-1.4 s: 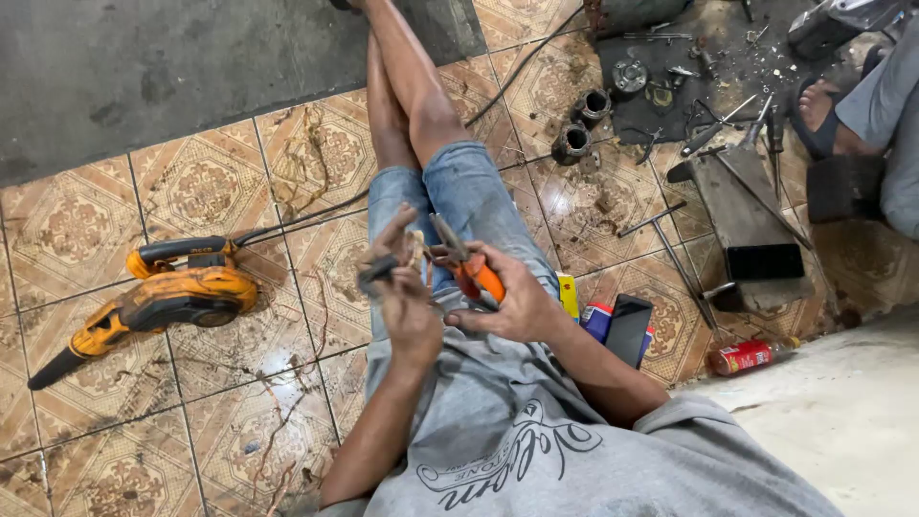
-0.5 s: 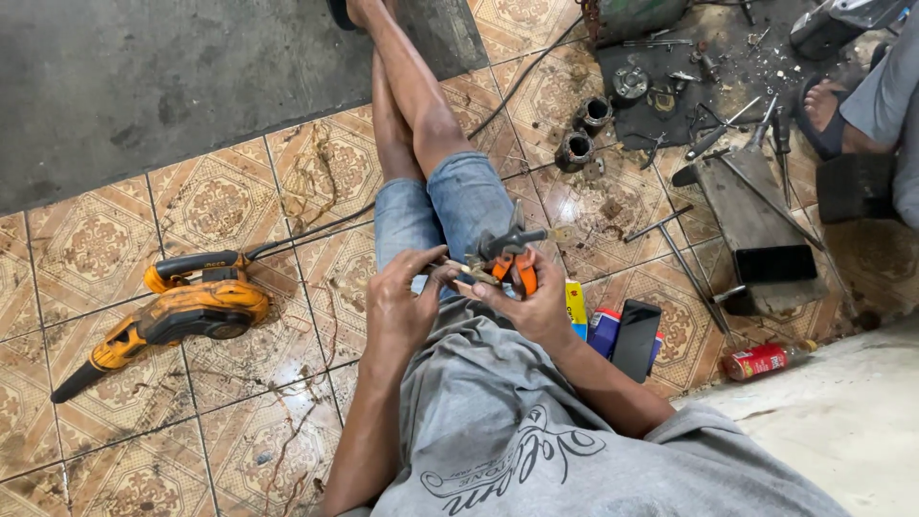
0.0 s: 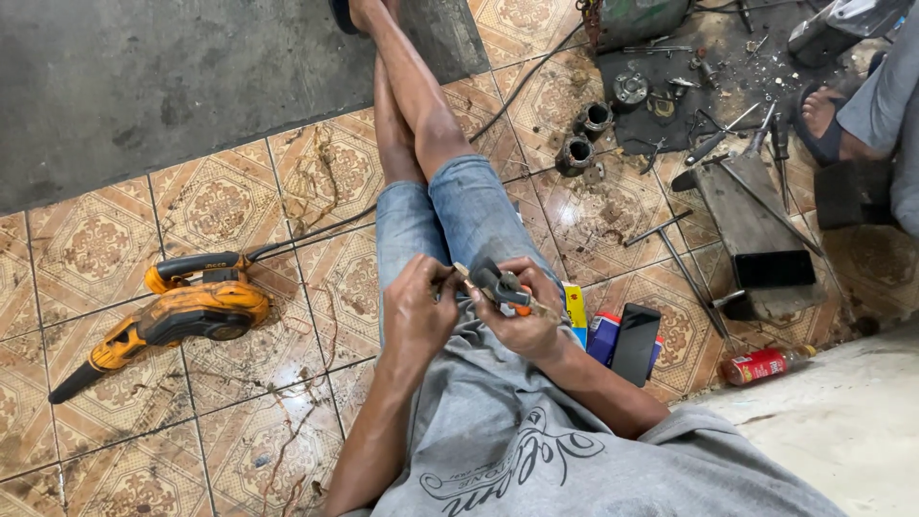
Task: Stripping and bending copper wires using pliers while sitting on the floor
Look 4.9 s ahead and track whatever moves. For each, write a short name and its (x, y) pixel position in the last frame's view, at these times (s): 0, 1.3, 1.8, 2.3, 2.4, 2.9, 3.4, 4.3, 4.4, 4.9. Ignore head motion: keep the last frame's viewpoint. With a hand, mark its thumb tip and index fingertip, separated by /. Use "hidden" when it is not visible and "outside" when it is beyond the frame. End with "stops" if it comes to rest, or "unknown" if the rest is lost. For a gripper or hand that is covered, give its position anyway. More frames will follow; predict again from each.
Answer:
orange-handled needle-nose pliers: (510, 292) (512, 271) (530, 254) (576, 227) (569, 230) (565, 259) (556, 232) (539, 255) (535, 255) (539, 261)
copper wire coils with black cord stub: (471, 281) (477, 264) (490, 249) (500, 240) (497, 242) (488, 262) (497, 287) (491, 308) (489, 315) (490, 327)
left hand: (455, 274)/(452, 277) (466, 296)/(464, 281) (474, 282)/(472, 281) (482, 261)/(479, 225) (492, 265)/(481, 226) (488, 262)/(473, 261) (482, 313)/(487, 290) (483, 318)/(476, 292) (475, 339)/(480, 303) (463, 344)/(458, 344)
right hand: (474, 283)/(499, 291) (474, 263)/(499, 272) (481, 257)/(502, 244) (520, 238)/(549, 219) (521, 240)/(547, 220) (498, 267)/(525, 239) (532, 266)/(536, 235) (509, 301)/(519, 272) (518, 301)/(524, 275) (515, 316)/(522, 268)

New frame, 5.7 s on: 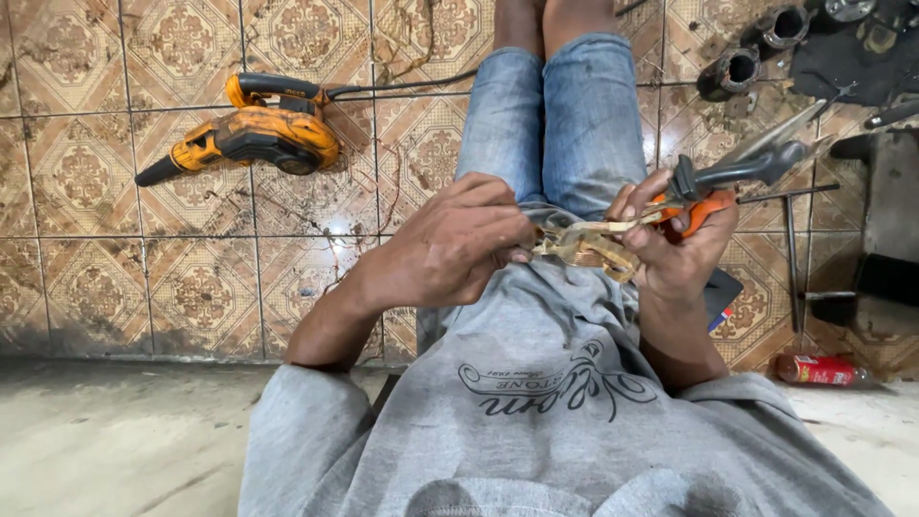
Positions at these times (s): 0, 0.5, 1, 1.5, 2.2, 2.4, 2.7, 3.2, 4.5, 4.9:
orange-handled needle-nose pliers: (707, 195) (747, 222) (748, 216) (750, 179) (788, 169) (761, 169) (697, 154) (641, 171) (646, 190) (616, 160)
copper wire coils with black cord stub: (592, 241) (618, 231) (615, 243) (620, 205) (643, 170) (618, 172) (594, 178) (573, 188) (566, 211) (568, 196)
left hand: (522, 245)/(526, 246) (565, 224)/(581, 219) (587, 255)/(571, 276) (584, 245)/(587, 239) (604, 248)/(598, 162) (593, 199)/(602, 171) (574, 195)/(591, 195) (550, 188)/(553, 195) (495, 181)/(515, 196) (552, 206)/(535, 115)
right hand: (619, 227)/(677, 183) (659, 221)/(702, 196) (663, 222)/(717, 186) (658, 183)/(718, 173) (694, 160)/(761, 150) (662, 163)/(724, 152) (609, 174)/(668, 158) (572, 206)/(634, 193) (578, 223)/(611, 198) (575, 215)/(599, 188)

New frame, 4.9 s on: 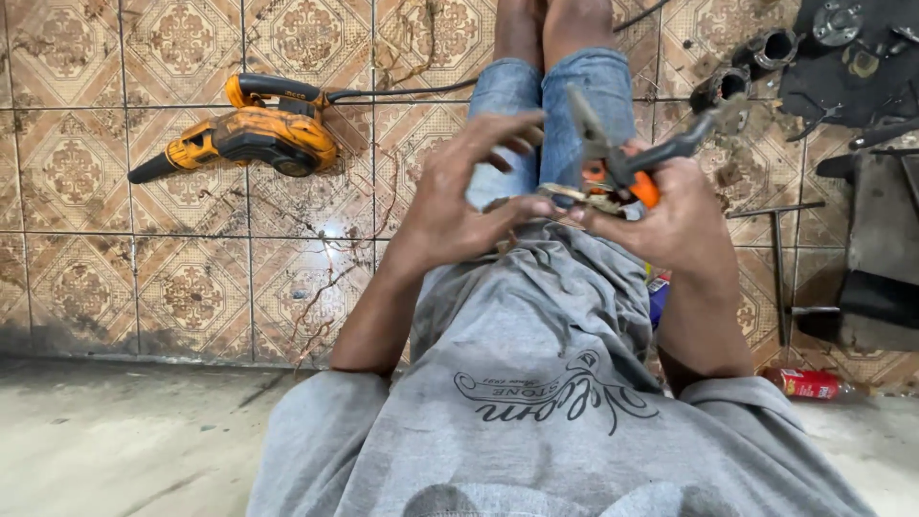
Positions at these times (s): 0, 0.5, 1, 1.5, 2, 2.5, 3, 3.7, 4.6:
orange-handled needle-nose pliers: (615, 165) (630, 150) (574, 209) (562, 213) (571, 217) (617, 249) (484, 166) (493, 141) (679, 159)
copper wire coils with black cord stub: (567, 198) (546, 157) (508, 131) (500, 140) (502, 139) (513, 138) (252, 167) (433, 162) (620, 157)
left hand: (552, 207)/(538, 116) (522, 138)/(532, 134) (485, 121)/(497, 123) (491, 127)/(503, 130) (503, 125)/(522, 129) (504, 129)/(523, 114) (247, 173)/(261, 170) (391, 176)/(397, 157) (637, 135)/(634, 159)
right hand: (574, 219)/(597, 192) (662, 149)/(625, 168) (591, 206)/(581, 225) (572, 214)/(575, 234) (577, 221)/(573, 238) (665, 269)/(616, 242) (476, 183)/(486, 186) (507, 137)/(493, 145) (611, 190)/(646, 187)

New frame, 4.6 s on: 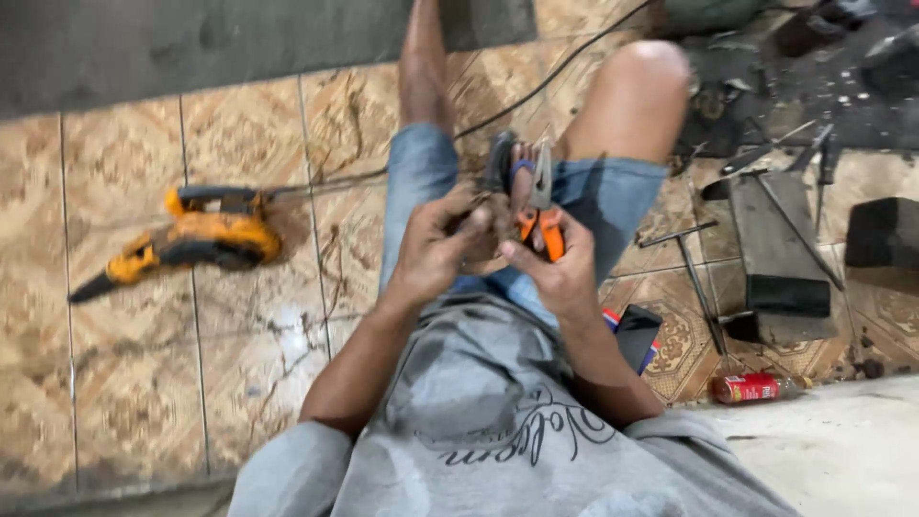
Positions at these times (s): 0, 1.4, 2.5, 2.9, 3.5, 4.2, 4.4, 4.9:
orange-handled needle-nose pliers: (541, 213) (460, 154) (509, 146) (505, 148) (496, 161) (493, 166) (472, 182) (477, 168)
copper wire coils with black cord stub: (491, 218) (421, 165) (455, 163) (452, 147) (447, 177) (440, 182) (426, 196) (431, 183)
left hand: (491, 202)/(498, 219) (411, 104)/(442, 123) (389, 98)/(395, 94) (437, 131)/(385, 82) (429, 131)/(452, 138) (371, 111)/(441, 158) (364, 116)/(432, 157) (402, 121)/(430, 155)
right hand: (495, 245)/(524, 238) (428, 186)/(454, 172) (478, 175)/(496, 141) (487, 165)/(494, 139) (466, 190)/(487, 172) (474, 200)/(491, 187) (451, 216)/(481, 206) (452, 193)/(467, 176)

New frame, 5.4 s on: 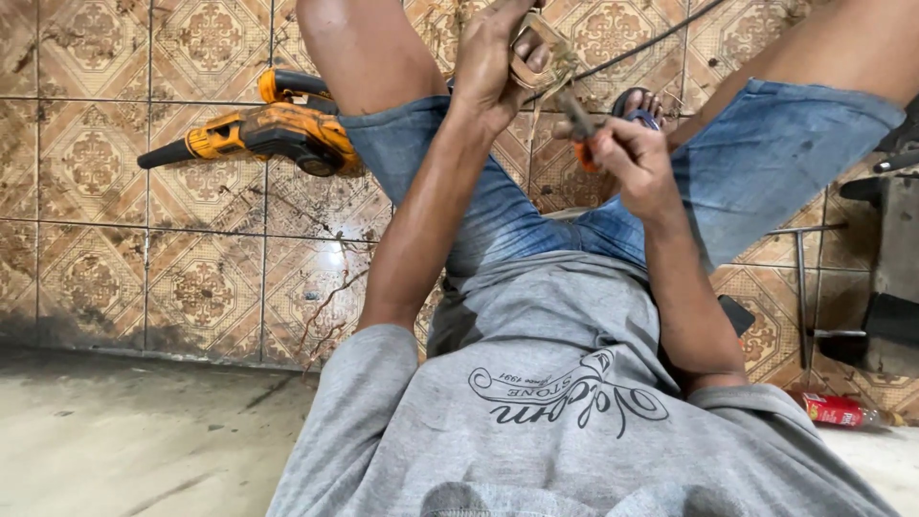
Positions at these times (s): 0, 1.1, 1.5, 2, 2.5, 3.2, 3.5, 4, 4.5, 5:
orange-handled needle-nose pliers: (584, 132) (598, 153) (604, 157) (611, 164) (648, 147) (658, 156) (635, 96) (685, 82) (755, 77) (679, 112)
copper wire coils with black cord stub: (540, 57) (562, 75) (557, 78) (562, 80) (570, 66) (545, 70) (577, 141) (626, 112) (658, 97) (611, 130)
left hand: outside/(534, 1) (560, 9)/(582, 24) (590, 32)/(527, 53) (609, 69)/(552, 47) (627, 62)/(554, 38) (571, 18)/(539, 31) (611, 58)/(594, 100) (606, 36)/(606, 71) (553, 32)/(581, 27) (553, 21)/(569, 59)
right hand: (597, 142)/(598, 163) (600, 163)/(574, 160) (580, 162)/(620, 173) (579, 163)/(609, 173) (620, 148)/(645, 144) (631, 171)/(652, 187) (596, 139)/(611, 126) (634, 99)/(662, 87) (704, 84)/(742, 67) (629, 142)/(652, 118)

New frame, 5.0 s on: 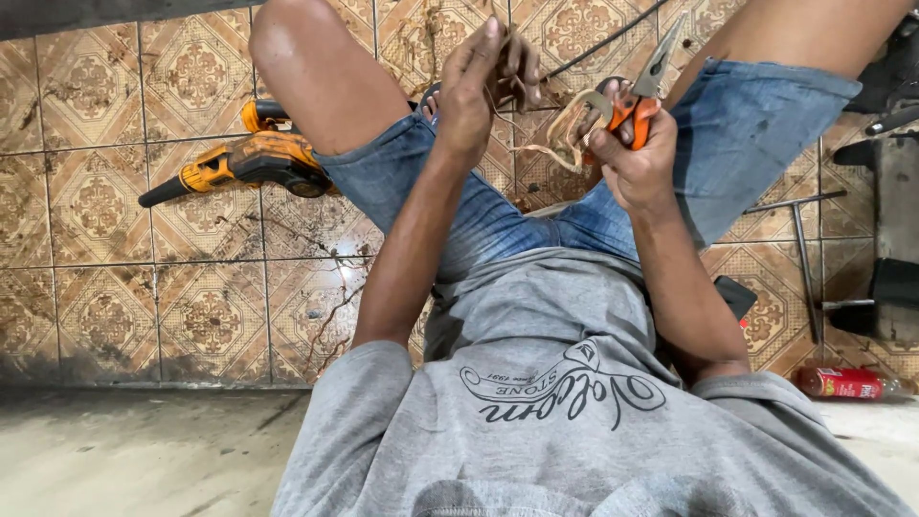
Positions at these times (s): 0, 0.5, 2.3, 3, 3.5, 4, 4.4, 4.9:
orange-handled needle-nose pliers: (640, 101) (640, 103) (598, 118) (586, 161) (580, 145) (555, 171) (610, 147) (610, 157)
copper wire coils with black cord stub: (572, 126) (573, 133) (559, 139) (415, 218) (347, 255) (455, 219) (533, 188) (499, 169)
left hand: (492, 29)/(516, 62) (509, 41)/(548, 79) (537, 68)/(544, 113) unknown
right hand: (595, 135)/(615, 109) (601, 140)/(610, 97) (559, 144)/(579, 132) (602, 157)/(588, 151) (584, 132)/(568, 137) (534, 212)/(544, 179) (554, 175)/(598, 189) (553, 212)/(599, 197)

